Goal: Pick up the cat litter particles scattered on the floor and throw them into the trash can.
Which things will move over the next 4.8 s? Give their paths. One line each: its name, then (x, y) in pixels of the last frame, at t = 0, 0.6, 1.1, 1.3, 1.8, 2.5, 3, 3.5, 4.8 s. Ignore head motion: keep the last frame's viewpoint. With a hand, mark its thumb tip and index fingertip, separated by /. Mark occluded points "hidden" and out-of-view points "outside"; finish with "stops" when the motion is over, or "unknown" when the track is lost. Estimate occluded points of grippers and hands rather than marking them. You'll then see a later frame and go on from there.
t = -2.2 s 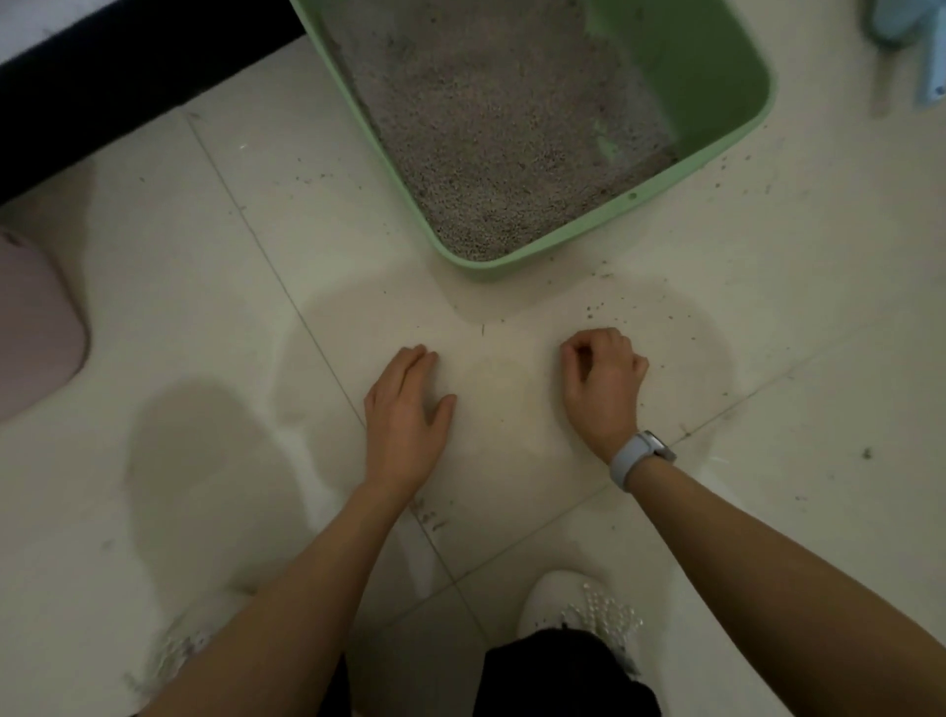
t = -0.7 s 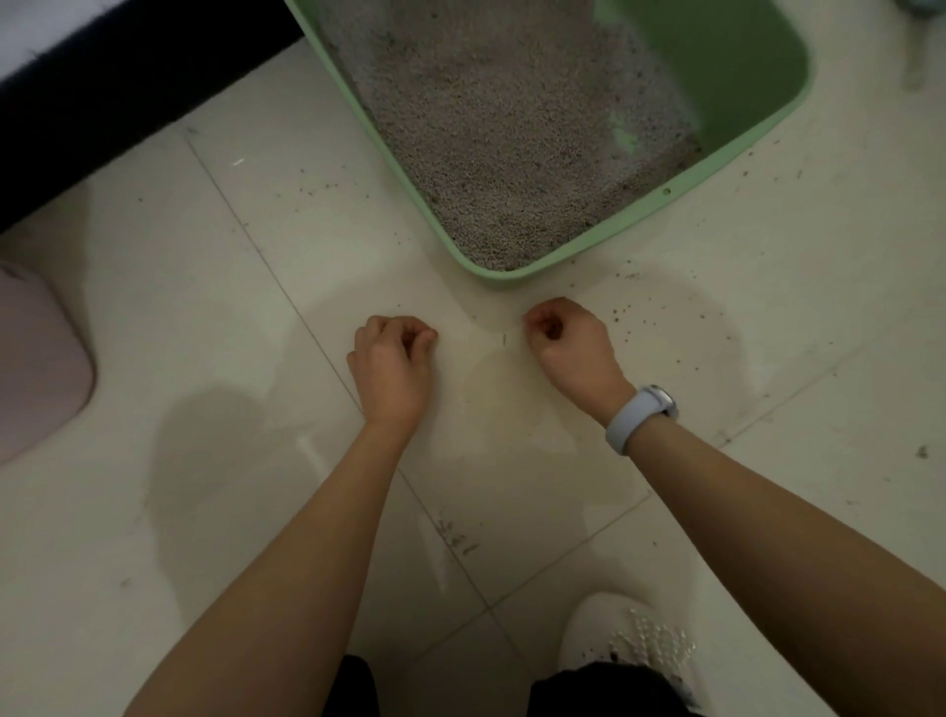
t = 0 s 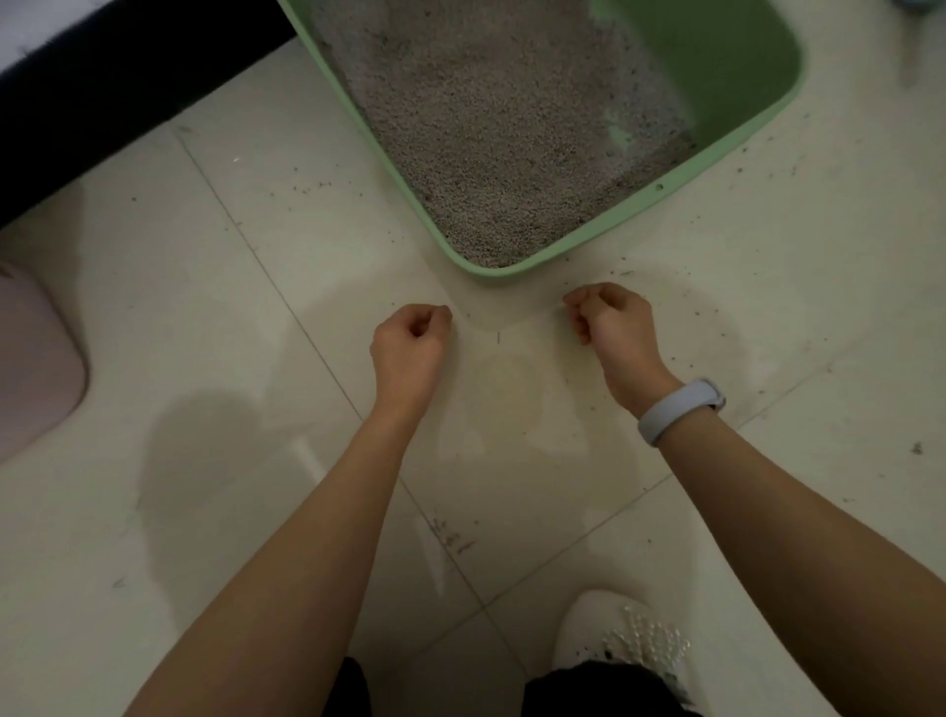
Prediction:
cat litter particles: (579, 306) (582, 279) (594, 267) (582, 261) (596, 290) (600, 361) (611, 368) (605, 346) (597, 371)
left hand: (439, 313)/(451, 318) (469, 309)/(464, 307) (467, 301)/(464, 303) (458, 310)/(453, 315) (462, 333)/(476, 341) (457, 389)/(471, 396) (514, 422)/(509, 419) (525, 427)/(521, 426) (441, 375)/(449, 366)
right hand: (583, 303)/(561, 301) (587, 283)/(575, 278) (595, 263)/(582, 250) (584, 258)/(573, 250) (589, 286)/(573, 282) (590, 360)/(596, 350) (608, 346)/(603, 354) (598, 344)/(598, 339) (583, 365)/(574, 379)

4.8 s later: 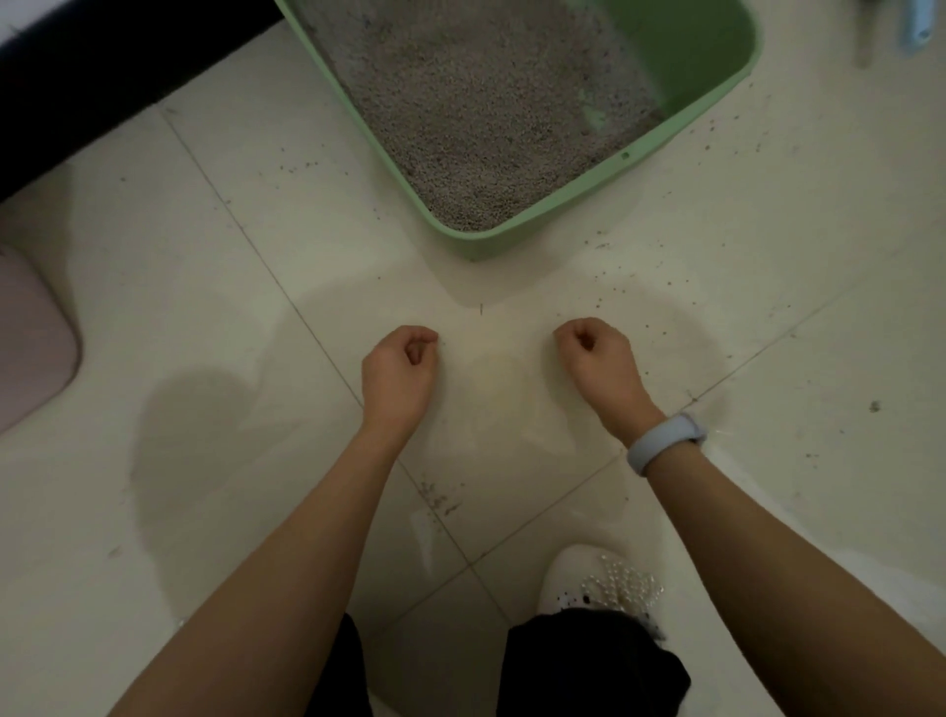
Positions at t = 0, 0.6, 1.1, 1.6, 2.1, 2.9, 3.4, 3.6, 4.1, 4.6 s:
cat litter particles: (573, 337) (579, 370) (557, 317) (593, 317) (565, 317) (609, 351) (586, 377) (578, 375) (598, 376) (573, 370)
left hand: (426, 344)/(434, 336) (440, 334)/(438, 336) (409, 339)/(411, 330) (432, 369)/(435, 367) (441, 373)/(435, 364) (443, 353)/(439, 359) (436, 355)/(446, 346) (415, 356)/(431, 366) (440, 422)/(436, 414) (439, 417)/(436, 418)
right hand: (561, 331)/(552, 345) (568, 344)/(577, 355) (554, 315)/(554, 319) (596, 300)/(591, 297) (561, 313)/(560, 314) (611, 302)/(618, 332) (568, 373)/(577, 368) (572, 367)/(575, 369) (596, 350)/(598, 361) (568, 364)/(567, 363)

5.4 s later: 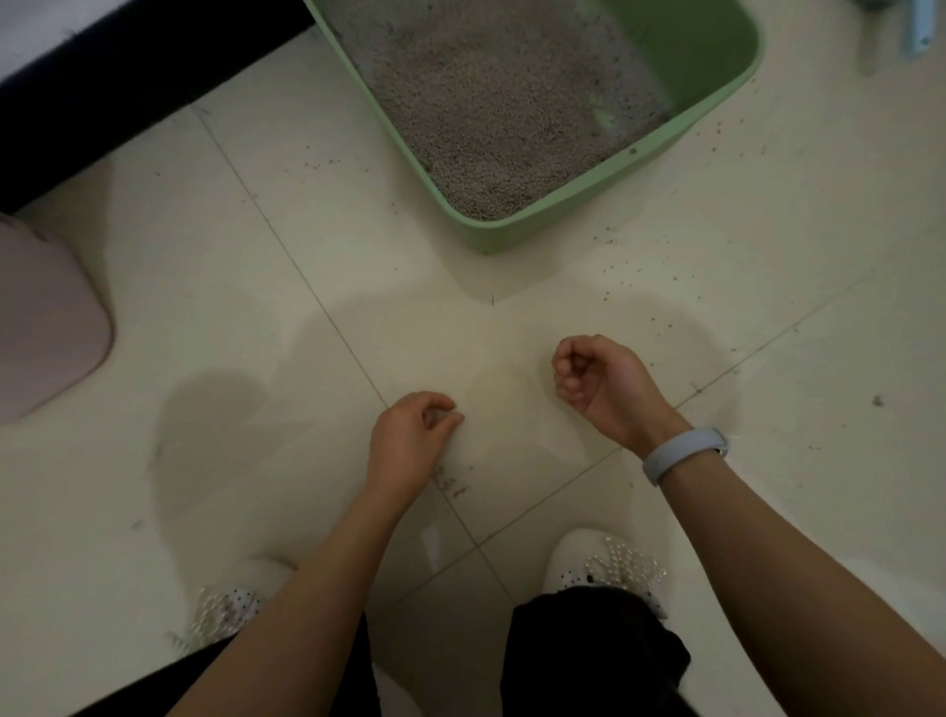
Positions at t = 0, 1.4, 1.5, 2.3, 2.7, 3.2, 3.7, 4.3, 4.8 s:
cat litter particles: (576, 371) outside outside hidden hidden hidden hidden hidden hidden
cat litter particles: hidden hidden hidden hidden hidden (316, 160) (316, 160) (316, 160) (428, 214)
left hand: (455, 410)/(449, 402) outside outside (33, 82)/(52, 61) (221, 189)/(224, 162) (327, 268)/(312, 207) (343, 302)/(328, 252) (337, 283)/(326, 245) (353, 273)/(348, 256)
right hand: (565, 350)/(560, 357) outside outside (225, 72)/(215, 64) (338, 162)/(315, 137) (418, 162)/(404, 149) (410, 231)/(414, 207) (396, 211)/(398, 216) (428, 217)/(419, 216)

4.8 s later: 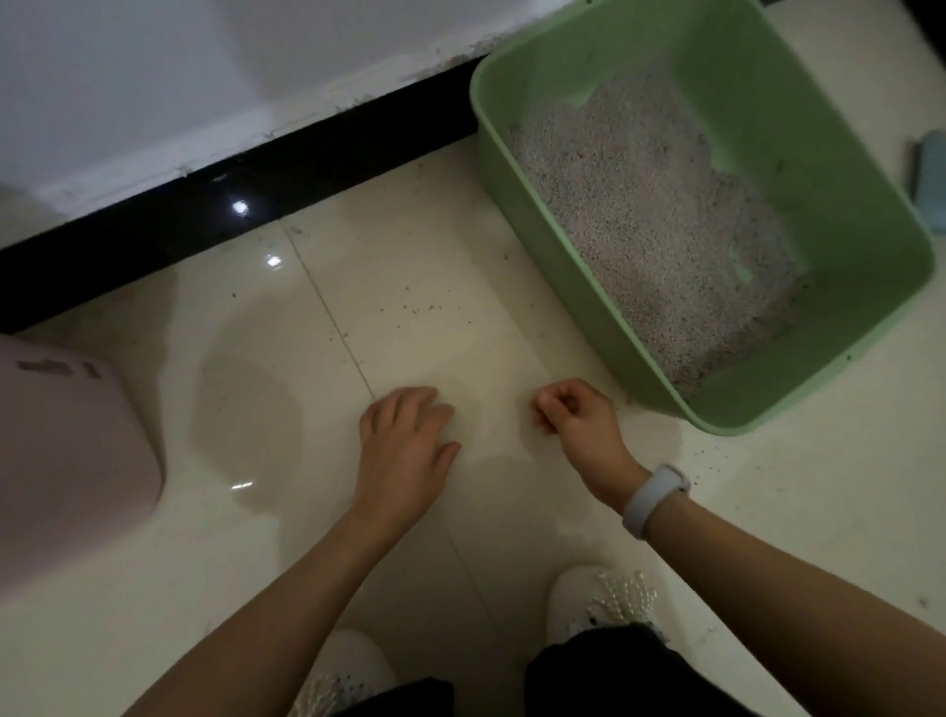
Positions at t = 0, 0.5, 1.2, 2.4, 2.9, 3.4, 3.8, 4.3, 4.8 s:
cat litter particles: (550, 404) (648, 436) (583, 434) (636, 436) (618, 418) (603, 422) (548, 459) (598, 427) (593, 427)
left hand: (454, 442)/(443, 413) (496, 434)/(489, 423) (474, 419)/(478, 417) (442, 423)/(454, 447) (429, 432)/(443, 455) (425, 434)/(438, 457) (415, 418)/(432, 440) (416, 426)/(433, 447) (417, 426)/(434, 448)
right hand: (540, 394)/(537, 400) (640, 424)/(636, 423) (575, 426)/(562, 428) (622, 427)/(615, 421) (613, 407)/(621, 405) (598, 422)/(584, 416) (535, 446)/(533, 441) (586, 414)/(589, 428) (587, 422)/(586, 430)

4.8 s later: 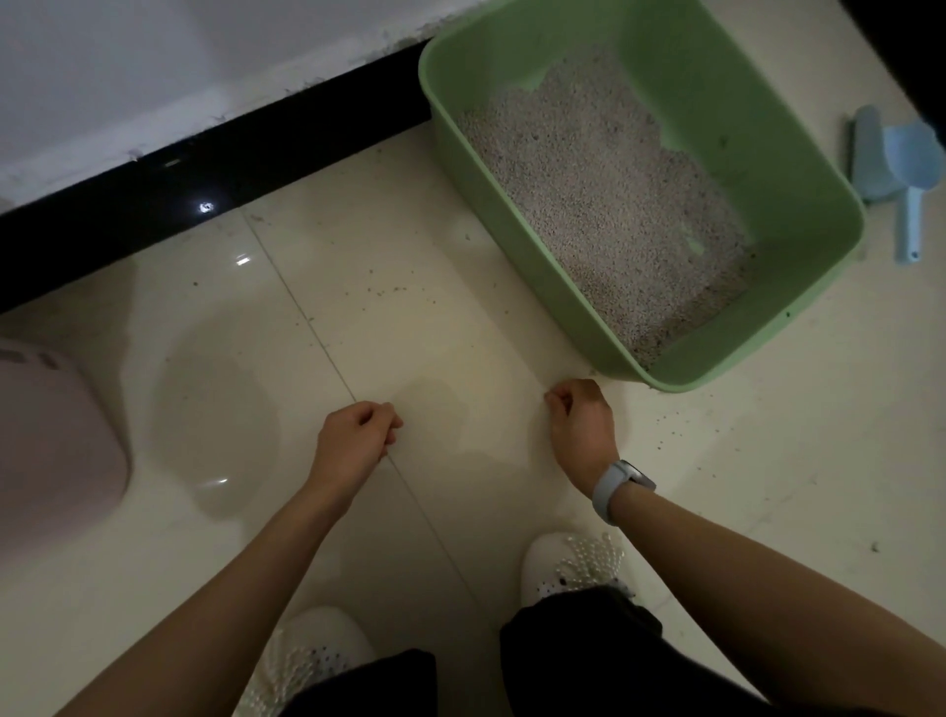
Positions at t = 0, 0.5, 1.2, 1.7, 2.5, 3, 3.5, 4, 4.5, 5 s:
cat litter particles: (559, 398) (499, 423) (566, 387) (518, 340) (502, 332) (523, 329) (506, 297) (501, 292) (437, 299) (446, 302)
left hand: (386, 404)/(403, 423) (385, 404)/(399, 423) (387, 406)/(401, 426) (364, 402)/(382, 421) (428, 341)/(426, 333) (480, 351)/(473, 350) (394, 335)/(393, 341) (334, 345)/(340, 360) (261, 341)/(260, 339) (286, 345)/(287, 347)
right hand: (554, 395)/(553, 403) (491, 399)/(492, 411) (562, 383)/(555, 387) (504, 334)/(502, 331) (498, 319)/(496, 318) (527, 327)/(507, 321) (493, 288)/(496, 284) (500, 286)/(492, 287) (419, 273)/(429, 291) (436, 298)/(438, 304)

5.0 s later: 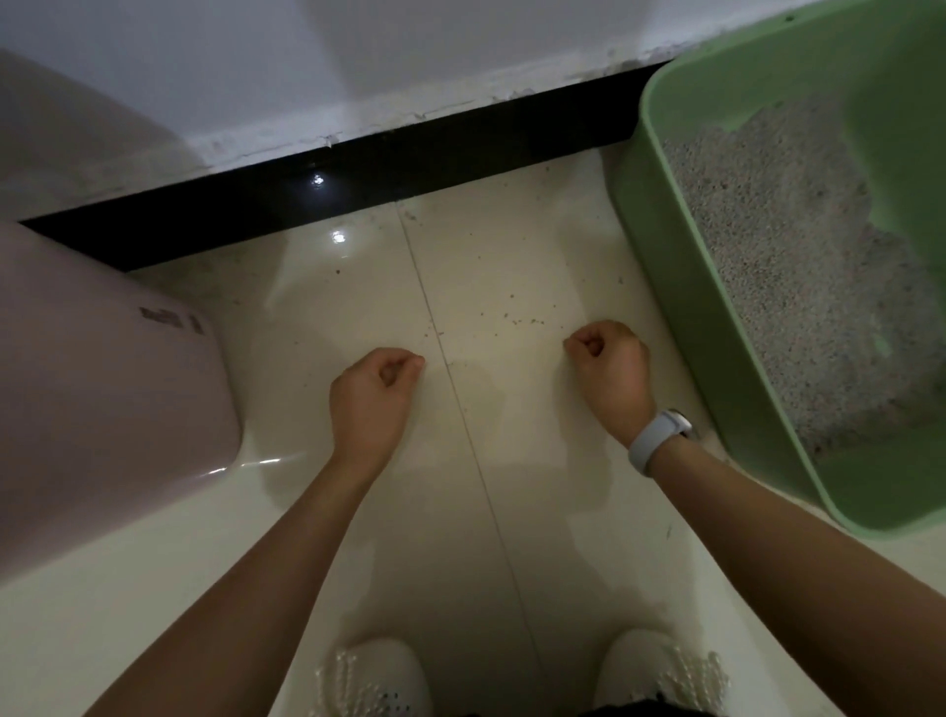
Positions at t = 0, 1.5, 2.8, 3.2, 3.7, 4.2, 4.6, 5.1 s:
cat litter particles: (582, 346) (546, 280) (517, 299) (543, 296) (516, 313) (516, 305) (522, 310) (492, 334)
left hand: (414, 357)/(412, 357) (432, 283)/(441, 286) (443, 332)/(437, 327) (435, 313)/(436, 319) (406, 329)/(424, 324) (427, 346)/(432, 342) (421, 332)/(414, 324) (424, 323)/(421, 326)
right hand: (572, 339)/(572, 345) (533, 278)/(525, 269) (516, 289)/(514, 296) (529, 281)/(533, 276) (506, 311)/(507, 307) (506, 296)/(500, 307) (518, 303)/(503, 303) (502, 326)/(492, 324)

